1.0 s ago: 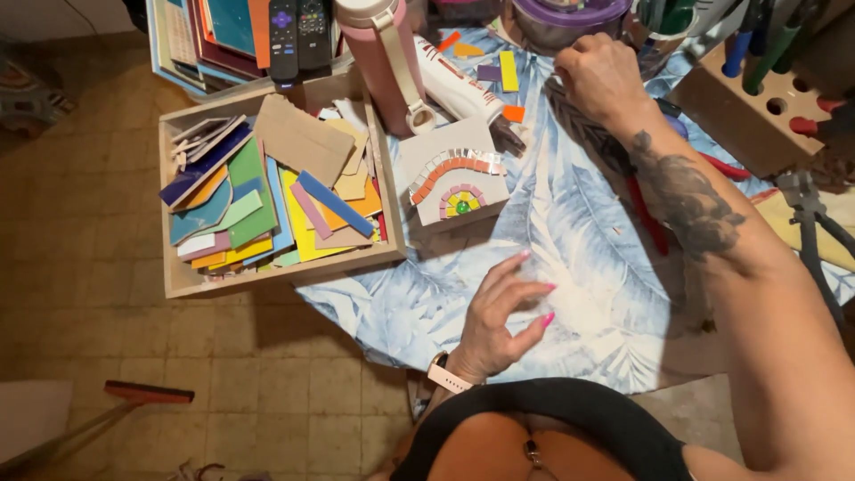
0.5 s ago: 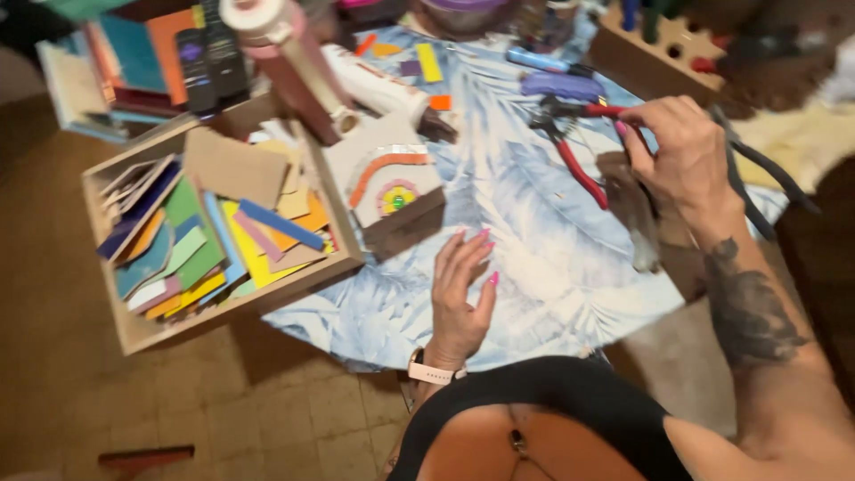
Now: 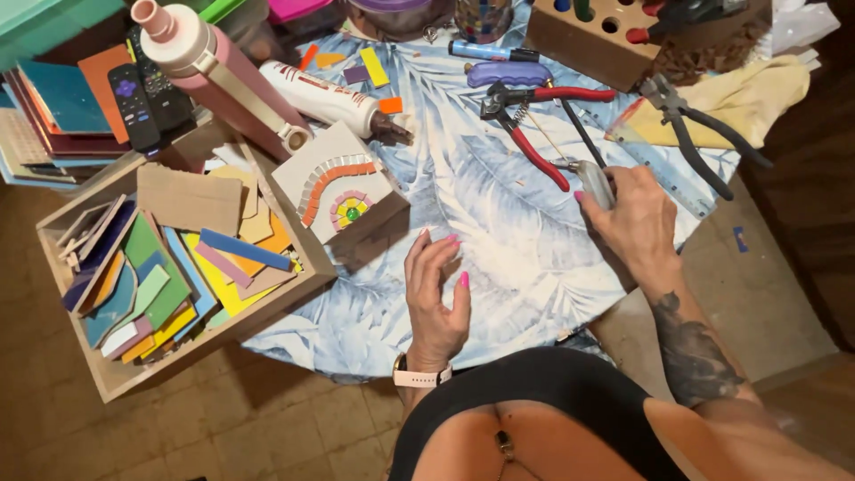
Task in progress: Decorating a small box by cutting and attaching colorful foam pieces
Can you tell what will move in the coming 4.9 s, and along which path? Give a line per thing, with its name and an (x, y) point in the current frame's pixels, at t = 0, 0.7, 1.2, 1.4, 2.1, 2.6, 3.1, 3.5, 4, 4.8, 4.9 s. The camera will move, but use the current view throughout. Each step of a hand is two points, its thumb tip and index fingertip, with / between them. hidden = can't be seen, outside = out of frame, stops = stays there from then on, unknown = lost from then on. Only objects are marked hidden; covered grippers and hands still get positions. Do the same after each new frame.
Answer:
clear-handled glass cutter: (594, 184) (660, 140) (660, 140) (660, 140) (660, 140) (660, 140) (660, 140) (660, 140) (650, 130) (558, 68) (550, 61)
thin wooden skewer: (548, 138) (548, 138) (548, 138) (548, 139) (549, 139) (578, 182) stops
left hand: (464, 274)/(458, 246) (465, 276)/(467, 256) (486, 271)/(485, 244) (493, 192)/(485, 175) (521, 155)/(521, 159) (576, 247)/(557, 236) (548, 279)/(528, 260) (523, 283)/(510, 268) (524, 302)/(512, 284) (520, 143)/(511, 153) (514, 136)/(509, 151)
right hand: (583, 198)/(607, 175) (516, 179)/(520, 177) (500, 155)/(507, 152) (509, 151)/(508, 149) (566, 164)/(559, 177) (716, 137)/(693, 131) (611, 123)/(626, 123) (685, 103)/(699, 114) (650, 144)/(689, 139) (572, 85)/(584, 83) (564, 82)/(573, 78)

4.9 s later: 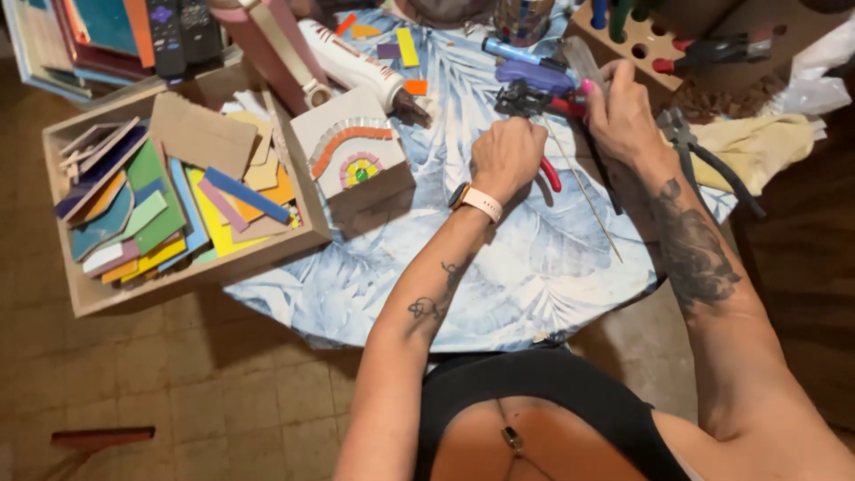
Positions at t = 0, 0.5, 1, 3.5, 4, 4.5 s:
red-handled nippers: (537, 107) (484, 63) (486, 58) (481, 77) stops
clear-handled glass cutter: (583, 63) (540, 45) (538, 83) stops
thin wooden skewer: (585, 196) (585, 196) (585, 196) (621, 260) hidden hidden
left hand: (534, 126)/(525, 142) (488, 84)/(487, 107) (483, 78)/(480, 99) (565, 231)/(564, 228) (480, 138)/(457, 113) (497, 112)/(513, 82)
right hand: (593, 82)/(602, 81) (550, 57)/(564, 49) (561, 141)/(590, 136) unknown

